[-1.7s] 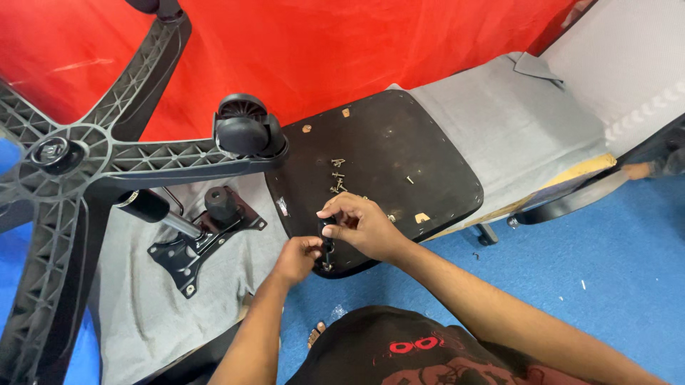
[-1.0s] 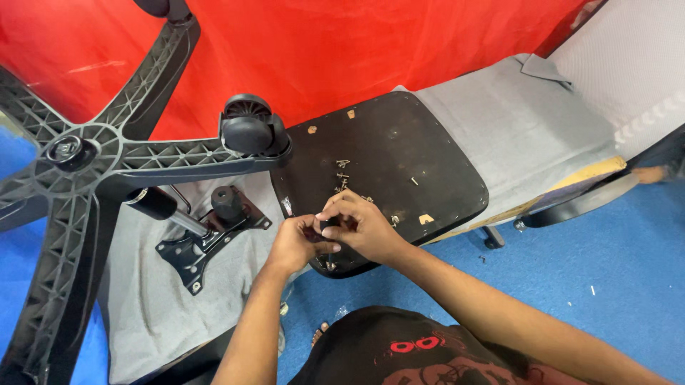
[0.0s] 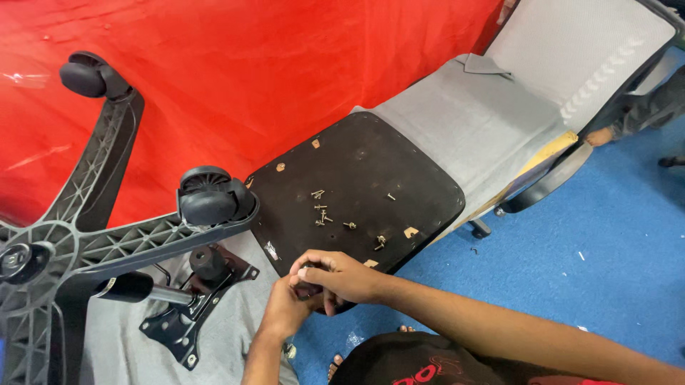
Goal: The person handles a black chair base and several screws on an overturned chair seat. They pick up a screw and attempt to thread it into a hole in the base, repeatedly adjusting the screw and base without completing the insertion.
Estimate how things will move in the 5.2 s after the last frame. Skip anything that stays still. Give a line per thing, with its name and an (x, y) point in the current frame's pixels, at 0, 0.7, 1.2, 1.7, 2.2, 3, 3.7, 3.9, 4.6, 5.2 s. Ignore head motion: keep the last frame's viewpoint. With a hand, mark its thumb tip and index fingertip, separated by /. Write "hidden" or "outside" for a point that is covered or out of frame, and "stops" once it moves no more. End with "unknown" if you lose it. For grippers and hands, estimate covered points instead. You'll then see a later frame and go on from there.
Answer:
right hand: (306, 274)/(297, 278) (302, 271)/(306, 274) (298, 267)/(293, 278) (294, 275)/(294, 281) (297, 267)/(297, 271) (299, 277)/(295, 270) (304, 277)/(300, 269) (307, 273)/(301, 267) (305, 276)/(303, 271) (305, 274)/(304, 263)

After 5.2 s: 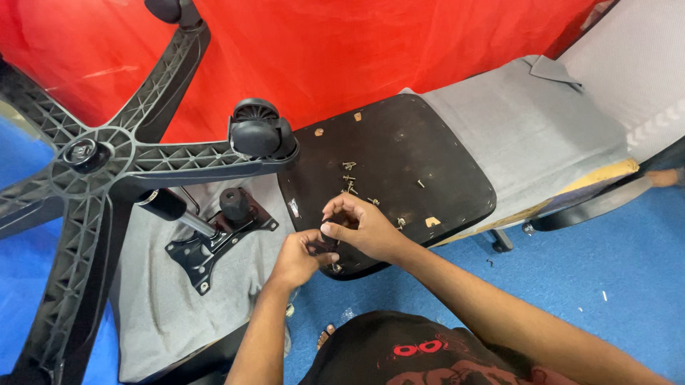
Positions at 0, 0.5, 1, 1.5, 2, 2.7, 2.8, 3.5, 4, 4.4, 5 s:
black screwdriver: (330, 241) (331, 240) (331, 238) (331, 239) (332, 237) (332, 240) (332, 239) (334, 240) (334, 246) (330, 255) (336, 245)
left hand: (338, 259)/(333, 250) (339, 258)/(338, 248) (340, 259)/(339, 248) (341, 260)/(334, 253) (345, 256)/(333, 249) (340, 259)/(337, 250) (341, 259)/(333, 251) (341, 262)/(341, 253) (343, 273)/(336, 265) (345, 268)/(340, 256) (341, 269)/(334, 265)
right hand: (325, 228)/(325, 219) (327, 229)/(323, 217) (327, 227)/(323, 218) (325, 228)/(322, 222) (330, 221)/(326, 221) (326, 227)/(321, 220) (326, 225)/(320, 219) (333, 228)/(325, 221) (333, 253)/(326, 233) (329, 262)/(322, 242) (332, 251)/(331, 236)

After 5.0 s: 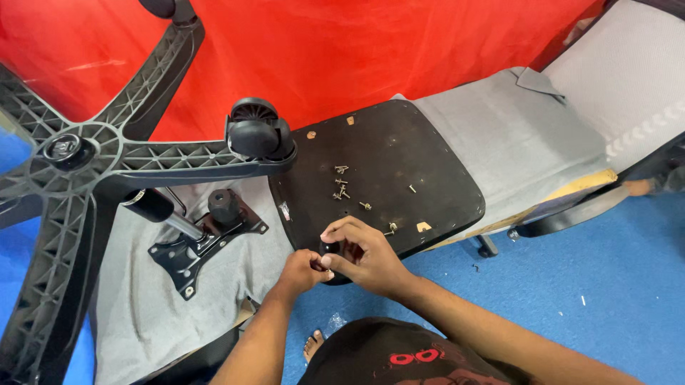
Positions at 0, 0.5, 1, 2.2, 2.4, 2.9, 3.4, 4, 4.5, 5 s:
black screwdriver: (327, 252) (328, 249) (332, 251) (320, 241) (310, 245) (313, 248) (320, 247) (328, 259) (328, 261) (337, 256)
small metal screw: (329, 272) (329, 270) (328, 273) (331, 273) (332, 275) (330, 277) (331, 276) (331, 275) (333, 276) (316, 274)
left hand: (331, 277)/(324, 272) (332, 278)/(323, 272) (332, 280)/(320, 275) (330, 279)/(329, 272) (327, 280)/(331, 272) (322, 277)/(329, 272) (331, 283)/(327, 273) (330, 280)/(329, 270) (328, 283)/(333, 272) (317, 234)/(330, 252)
right hand: (326, 260)/(325, 244) (331, 249)/(327, 235) (337, 251)/(330, 240) (308, 239)/(300, 220) (308, 233)/(309, 226) (314, 234)/(311, 233) (321, 231)/(320, 230) (332, 259)/(329, 250) (335, 255)/(332, 247) (352, 245)/(348, 240)

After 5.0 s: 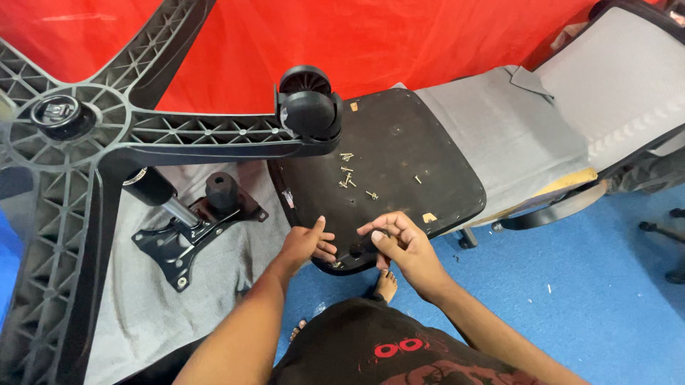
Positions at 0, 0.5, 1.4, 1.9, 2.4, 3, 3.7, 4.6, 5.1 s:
black screwdriver: (361, 245) (361, 244) (349, 242) (346, 239) (354, 241) (360, 237) (363, 234) (352, 237) (351, 239)
right hand: (377, 234)/(372, 229) (362, 248)/(359, 231) (359, 228)/(346, 226) (357, 221)/(342, 222) (366, 218)/(355, 219) (383, 213)/(359, 216) (383, 212)/(360, 214) (367, 220)/(349, 223) (361, 230)/(355, 217)

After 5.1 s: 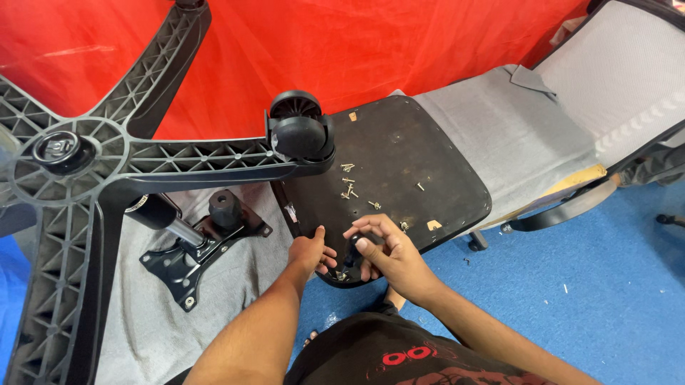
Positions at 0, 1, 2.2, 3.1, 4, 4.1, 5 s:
right hand: (363, 243)/(356, 229) (360, 244)/(352, 239) (370, 230)/(354, 231) (364, 240)/(361, 237) (357, 242)/(346, 236) (355, 245)/(350, 236) (363, 238)/(359, 235)

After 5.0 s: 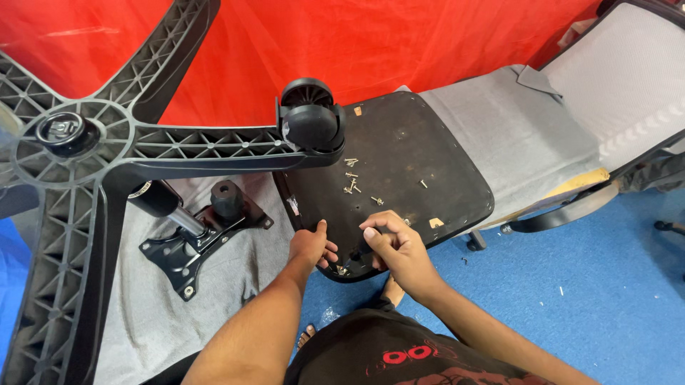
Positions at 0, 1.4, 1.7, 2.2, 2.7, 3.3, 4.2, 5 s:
right hand: (367, 233)/(363, 229) (377, 228)/(366, 217) (374, 229)/(367, 224) (370, 229)/(354, 225) (363, 239)/(356, 229) (354, 247)/(350, 235) (363, 239)/(364, 233) (372, 234)/(365, 228)

